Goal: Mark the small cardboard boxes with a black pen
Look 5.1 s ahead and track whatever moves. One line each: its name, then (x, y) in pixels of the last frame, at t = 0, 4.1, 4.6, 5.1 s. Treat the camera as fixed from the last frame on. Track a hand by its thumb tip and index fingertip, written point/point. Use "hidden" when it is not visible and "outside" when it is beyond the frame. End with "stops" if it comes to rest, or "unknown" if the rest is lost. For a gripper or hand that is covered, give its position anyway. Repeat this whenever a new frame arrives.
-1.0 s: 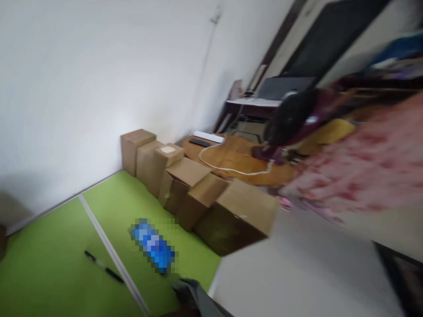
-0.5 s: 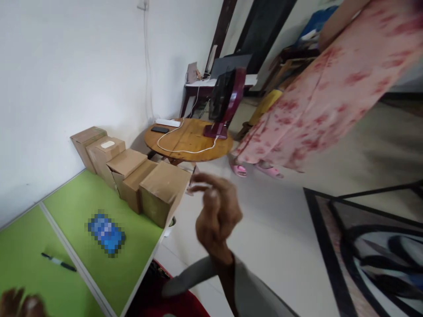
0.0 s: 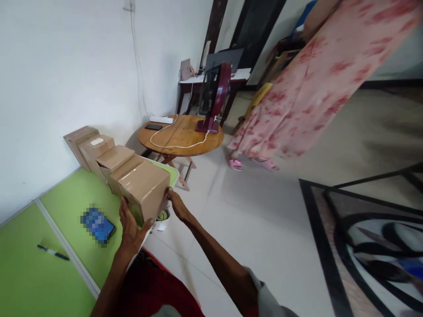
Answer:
taped brown cardboard box: (146, 189) outside outside outside
left hand: (149, 218)/(124, 199) outside unknown
right hand: (171, 187)/(156, 191) outside outside outside/(12, 265)

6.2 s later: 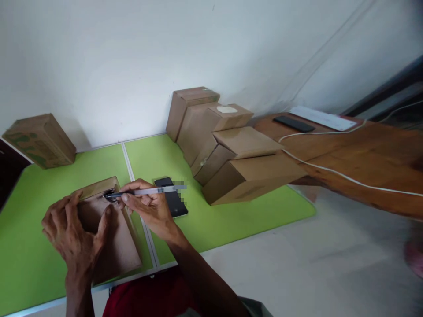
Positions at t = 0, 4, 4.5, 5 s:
taped brown cardboard box: (108, 232) (41, 170) (52, 161) (52, 161)
right hand: (119, 196)/(120, 196) (58, 189)/(60, 171) (75, 217)/(77, 196) (182, 219)/(177, 210)

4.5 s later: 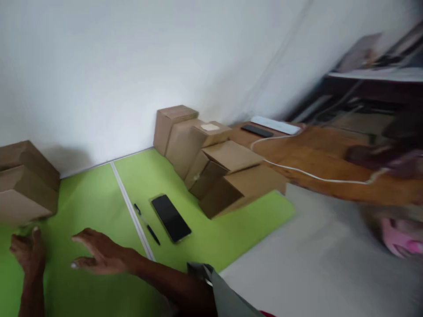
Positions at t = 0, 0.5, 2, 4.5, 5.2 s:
cardboard box with round hole: (241, 190) (241, 190) (241, 190) (147, 279) outside
right hand: (67, 269)/(68, 238) (193, 248)/(186, 239) (233, 233)/(229, 222) (171, 263)/(164, 248) (102, 302)/(122, 229)

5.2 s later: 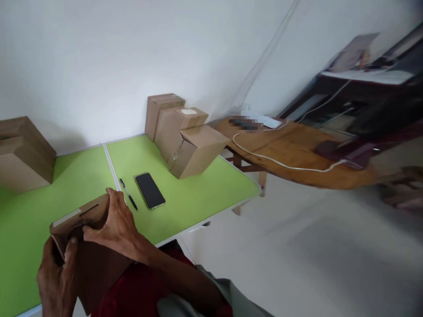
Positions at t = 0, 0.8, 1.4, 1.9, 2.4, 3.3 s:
cardboard box with round hole: (94, 251) (104, 246) (96, 248) (131, 245) (140, 242) (125, 238)
black pen: (128, 194) (128, 194) (136, 185) (163, 208) (161, 216) (173, 179)
left hand: (73, 232)/(66, 233) (90, 234)/(76, 228) (82, 239)/(73, 236) (118, 232)/(100, 217) (132, 227)/(113, 213) (112, 230)/(95, 221)
right hand: (83, 233)/(104, 190) (92, 218)/(110, 186) (122, 189)/(127, 198) (145, 215)/(137, 212) (134, 220)/(126, 217) (153, 180)/(145, 185)

